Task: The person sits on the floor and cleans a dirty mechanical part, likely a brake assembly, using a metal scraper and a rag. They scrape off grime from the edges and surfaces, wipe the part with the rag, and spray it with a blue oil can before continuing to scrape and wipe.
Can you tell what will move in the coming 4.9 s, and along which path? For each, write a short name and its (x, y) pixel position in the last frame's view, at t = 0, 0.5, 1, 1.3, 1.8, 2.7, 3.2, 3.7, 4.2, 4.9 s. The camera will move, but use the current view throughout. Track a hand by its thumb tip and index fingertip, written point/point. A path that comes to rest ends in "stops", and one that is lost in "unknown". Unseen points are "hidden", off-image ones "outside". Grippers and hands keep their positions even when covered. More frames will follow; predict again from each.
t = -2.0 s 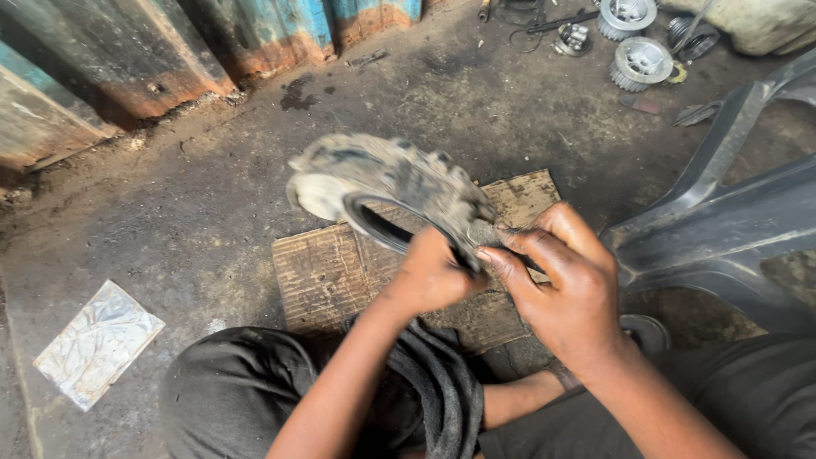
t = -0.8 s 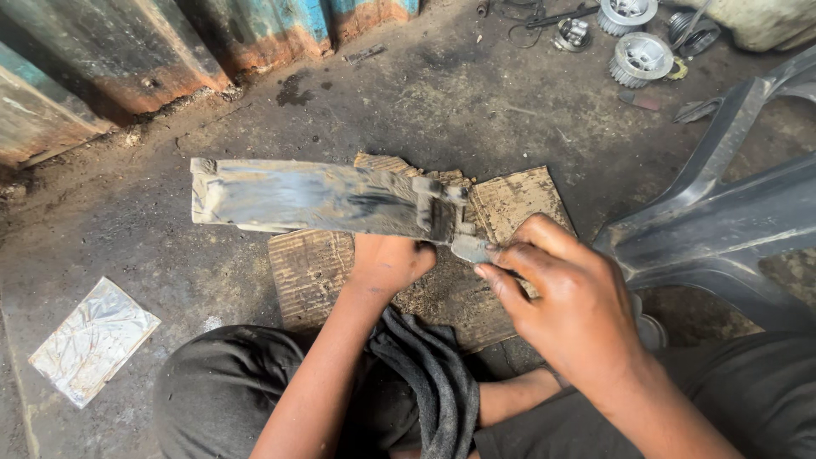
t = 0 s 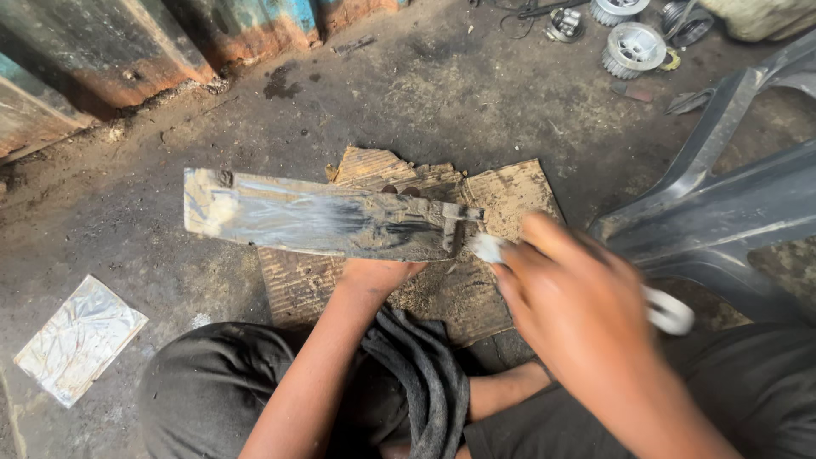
dirty housing cover with round opening: (329, 217) (312, 218) (338, 214) (342, 200) (302, 192) (341, 181) (330, 160) (379, 202) stops
flat metal scraper: (574, 278) (510, 261) (519, 256) (521, 256) (601, 198) (559, 242) (536, 231) (535, 230) (458, 247) (458, 249)
left hand: (428, 253)/(420, 217) (416, 236)/(416, 210) (424, 248)/(417, 220) (420, 252)/(421, 228) (416, 256)/(405, 214) (364, 195)/(347, 164) (396, 261)/(382, 216) (417, 273)/(403, 226) (443, 294)/(438, 274) (429, 300)/(421, 280)
right hand: (503, 276)/(514, 263) (488, 268)/(499, 252) (487, 265)/(501, 253) (490, 265)/(502, 253) (572, 190)/(598, 181) (569, 189)/(552, 180) (513, 233)/(524, 213) (511, 230)/(523, 208) (460, 246)/(462, 246) (466, 250)/(460, 239)

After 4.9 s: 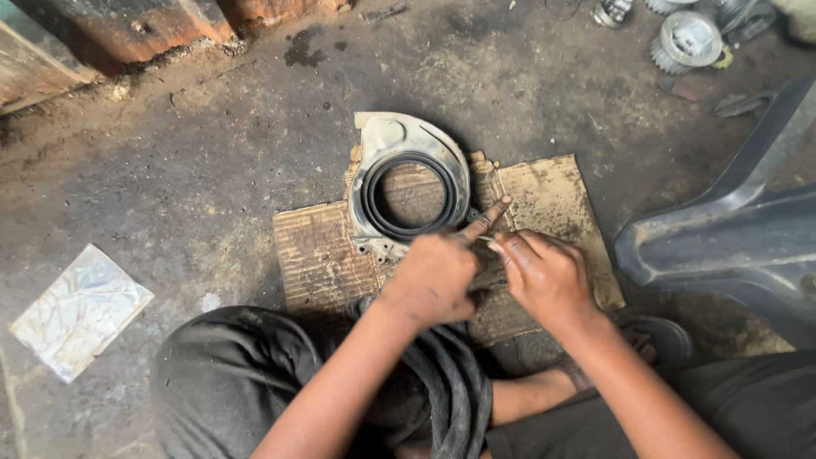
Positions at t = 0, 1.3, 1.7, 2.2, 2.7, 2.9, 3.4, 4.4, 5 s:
dirty housing cover with round opening: (409, 186) (409, 186) (409, 186) (409, 186) (409, 186) (409, 186) (409, 186) (456, 181) (519, 192)
flat metal scraper: (500, 244) (517, 228) (505, 256) (527, 238) (499, 264) (520, 226) (537, 222) (553, 221) (579, 200)
left hand: (465, 297)/(457, 274) (486, 314)/(488, 290) (512, 309)/(507, 286) (505, 325)/(497, 301) (492, 318)/(491, 294) (502, 324)/(493, 298) (441, 236)/(445, 225) (418, 211)/(405, 154) (476, 251)/(480, 180)
right hand: (508, 245)/(503, 234) (520, 236)/(513, 230) (526, 242)/(510, 239) (536, 238)/(531, 239) (511, 251)/(507, 251) (532, 234)/(523, 227) (543, 230)/(537, 217) (549, 230)/(549, 200) (560, 207)/(554, 198)

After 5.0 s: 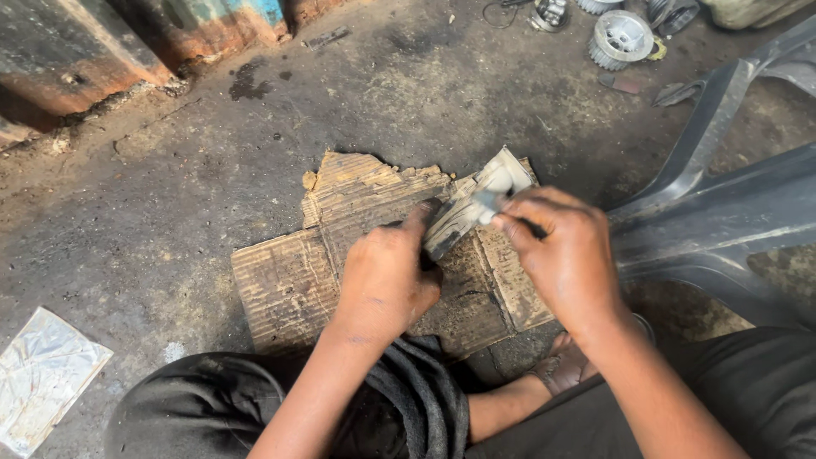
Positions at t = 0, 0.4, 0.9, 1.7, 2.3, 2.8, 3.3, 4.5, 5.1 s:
dirty housing cover with round opening: (462, 214) (474, 215) (481, 223) (484, 221) (486, 225) (485, 224) (484, 220) (400, 216) (342, 251)
flat metal scraper: (516, 217) (524, 219) (516, 229) (507, 242) (509, 246) (515, 234) (522, 228) (567, 224) (565, 224)
left hand: (425, 278)/(421, 207) (428, 284)/(434, 214) (432, 290)/(441, 210) (439, 293)/(446, 219) (437, 292)/(442, 225) (443, 294)/(447, 224) (441, 293)/(443, 221) (371, 271)/(362, 218) (316, 225)/(323, 209)
right hand: (499, 226)/(493, 217) (507, 226)/(502, 219) (497, 236)/(492, 228) (498, 241)/(494, 230) (489, 250)/(488, 236) (494, 243)/(493, 237) (495, 245)/(493, 239) (548, 228)/(556, 212) (547, 225)/(558, 209)

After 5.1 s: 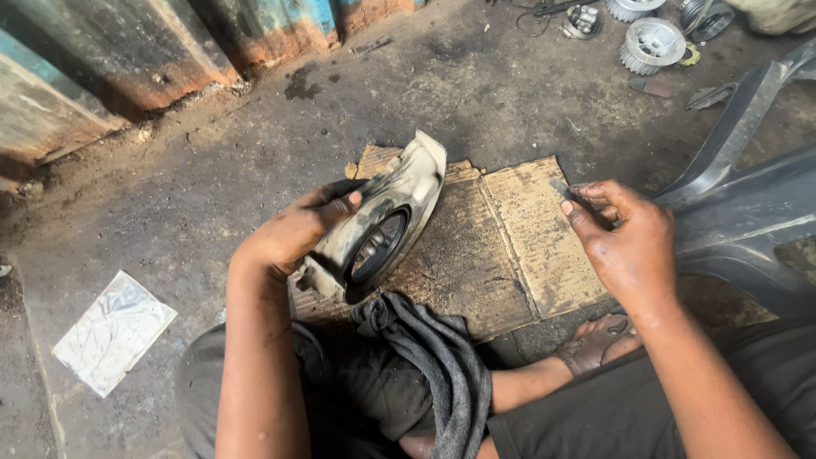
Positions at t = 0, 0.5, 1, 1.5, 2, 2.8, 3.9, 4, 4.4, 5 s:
dirty housing cover with round opening: (376, 222) (409, 203) (430, 219) (446, 222) (450, 229) (449, 235) (428, 221) (428, 221) (412, 209) (411, 193)
flat metal scraper: (584, 207) (553, 234) (534, 242) (523, 259) (504, 278) (498, 280) (512, 236) (512, 236) (500, 234) (482, 249)
left hand: (355, 197)/(361, 187) (436, 255)/(431, 254) (450, 300)/(462, 260) (444, 292)/(445, 271) (447, 294)/(445, 282) (444, 289)/(447, 281) (360, 198)/(345, 204) (361, 198)/(348, 206) (349, 174)/(345, 168) (396, 207)/(372, 125)
right hand: (567, 207)/(578, 193) (541, 241)/(551, 225) (531, 253)/(531, 232) (524, 267)/(524, 263) (504, 283)/(501, 284) (504, 284)/(503, 280) (494, 244)/(514, 231) (493, 245)/(514, 230) (484, 243)/(493, 234) (464, 258)/(463, 248)

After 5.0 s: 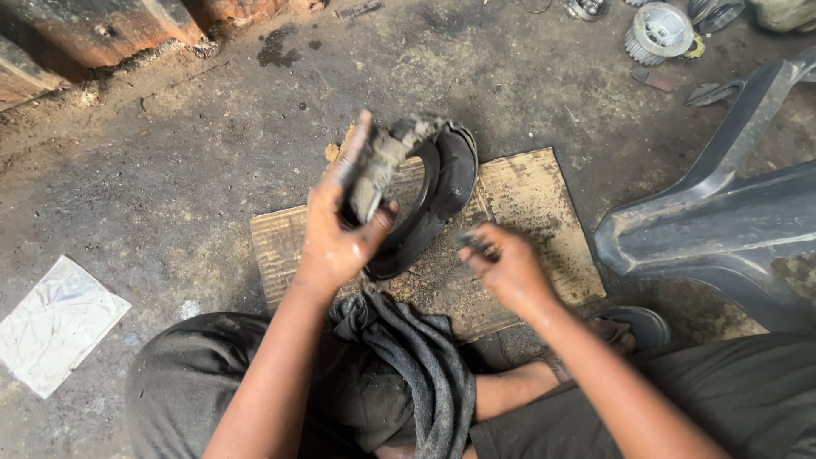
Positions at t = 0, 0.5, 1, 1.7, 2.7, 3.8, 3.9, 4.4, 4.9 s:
dirty housing cover with round opening: (411, 194) (432, 196) stops
flat metal scraper: (479, 247) (435, 267) (458, 243) (430, 265) (434, 272) (465, 232) (472, 225) (434, 271) (464, 232)
left hand: (392, 209)/(367, 113) (409, 239)/(414, 156) (404, 236)/(403, 157) (401, 232)/(399, 156) (403, 233)/(402, 159) (408, 236)/(408, 164) (409, 239)/(409, 164) (400, 233)/(397, 160) (405, 239)/(404, 166)
right hand: (461, 257)/(458, 245) (424, 275)/(431, 276) (445, 250)/(451, 256) (414, 273)/(417, 271) (416, 281)/(424, 278) (452, 243)/(456, 247) (459, 230)/(457, 226) (423, 283)/(429, 284) (448, 240)/(463, 247)

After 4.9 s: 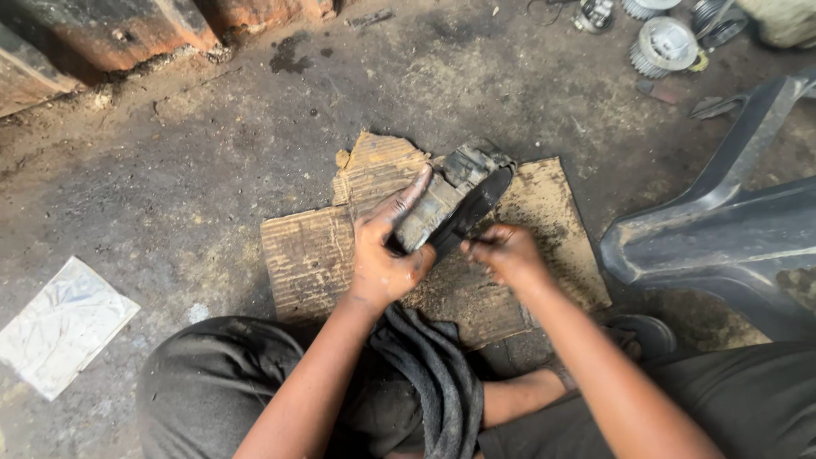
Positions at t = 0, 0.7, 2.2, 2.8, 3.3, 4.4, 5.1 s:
dirty housing cover with round opening: (451, 201) (456, 203) (441, 204) (410, 199) (392, 187) (378, 185) (330, 187)
flat metal scraper: (477, 240) (489, 233) (541, 193) (540, 235) (527, 245) (581, 194) (548, 217)
left hand: (423, 245)/(426, 173) (427, 243)/(430, 173) (403, 228)/(397, 150) (415, 258)/(455, 180) (386, 236)/(401, 146) (366, 230)/(376, 141) (313, 208)/(293, 122)
right hand: (461, 247)/(475, 254) (480, 244)/(477, 236) (531, 198)/(535, 195) (541, 200)/(529, 198) (518, 213)/(506, 199) (556, 200)/(569, 215) (538, 225)/(559, 181)

